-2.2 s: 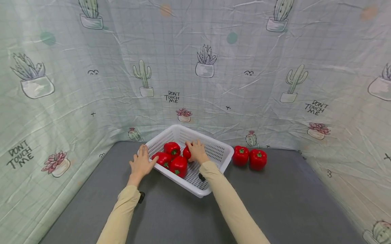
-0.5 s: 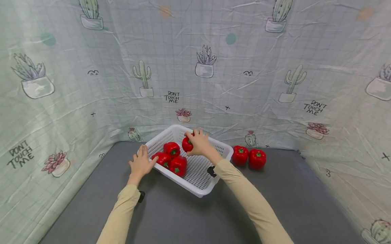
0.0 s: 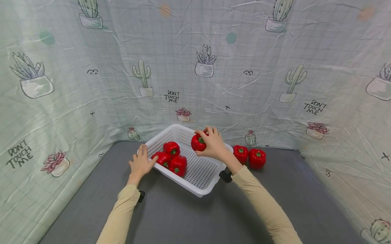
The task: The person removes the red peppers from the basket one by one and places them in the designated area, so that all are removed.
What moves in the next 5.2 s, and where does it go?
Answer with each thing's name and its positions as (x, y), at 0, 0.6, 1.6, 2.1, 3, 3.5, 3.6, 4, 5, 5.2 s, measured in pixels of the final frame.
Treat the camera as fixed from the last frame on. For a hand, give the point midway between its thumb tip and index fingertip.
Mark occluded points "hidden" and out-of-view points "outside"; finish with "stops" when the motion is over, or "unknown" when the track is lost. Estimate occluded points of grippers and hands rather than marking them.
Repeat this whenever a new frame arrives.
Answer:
red bell pepper: (199, 142) (217, 152) (234, 161) (239, 164) (240, 166) (240, 168) stops
right hand: (194, 142) (213, 152) (231, 161) (236, 164) (237, 166) (236, 169) stops

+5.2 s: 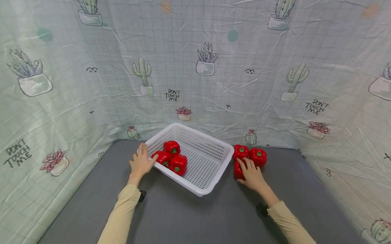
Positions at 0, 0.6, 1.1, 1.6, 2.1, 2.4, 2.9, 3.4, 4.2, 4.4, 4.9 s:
red bell pepper: (172, 148) (172, 148) (172, 148) (172, 148) (172, 148) (172, 148) (170, 147) (169, 146) (179, 147) (182, 147) (187, 151)
right hand: (237, 171) (233, 162) (221, 149) (202, 132) (185, 129) (178, 133) (170, 145) (166, 149) (173, 148) (174, 149) (183, 151)

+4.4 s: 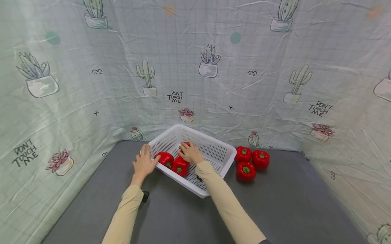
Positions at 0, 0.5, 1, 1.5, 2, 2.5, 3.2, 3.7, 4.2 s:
red bell pepper: (185, 148) (189, 152) (194, 155) (198, 156) (198, 154) (199, 151) (206, 150) (218, 154) (229, 160)
right hand: (177, 150) (186, 152) (193, 156) (195, 156) (194, 155) (196, 152) (203, 151) (215, 156) (225, 161)

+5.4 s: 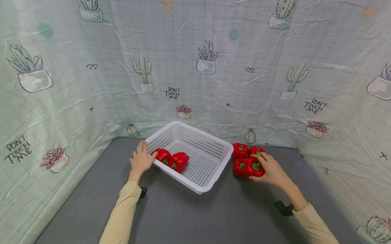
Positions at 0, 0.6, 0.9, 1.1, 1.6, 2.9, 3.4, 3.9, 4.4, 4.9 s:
red bell pepper: (255, 167) (263, 172) (265, 172) (263, 172) (261, 171) (261, 170) (260, 171) (263, 172) stops
right hand: (250, 168) (261, 172) (262, 173) (260, 173) (258, 172) (258, 171) (258, 171) (248, 166) (229, 159) (207, 141)

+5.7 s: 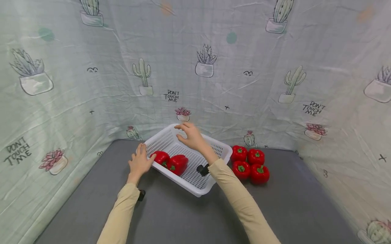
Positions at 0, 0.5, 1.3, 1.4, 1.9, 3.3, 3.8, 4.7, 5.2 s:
red bell pepper: (178, 164) (178, 164) (175, 165) (175, 165) (177, 165) (178, 164) (176, 161) (182, 163) (194, 165)
right hand: (174, 132) (168, 148) (170, 167) (170, 168) (175, 167) (176, 164) (174, 161) (178, 163) (189, 165)

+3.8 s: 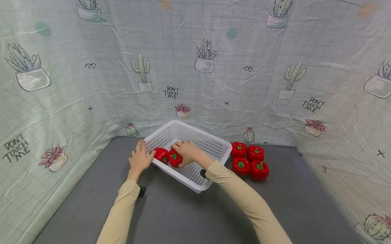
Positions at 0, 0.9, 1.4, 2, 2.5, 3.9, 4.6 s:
red bell pepper: (175, 158) (181, 160) (193, 161) (215, 167) (232, 173) (246, 179) (243, 180)
right hand: (173, 158) (177, 160) (189, 162) (211, 167) (228, 176) (243, 181) (240, 182)

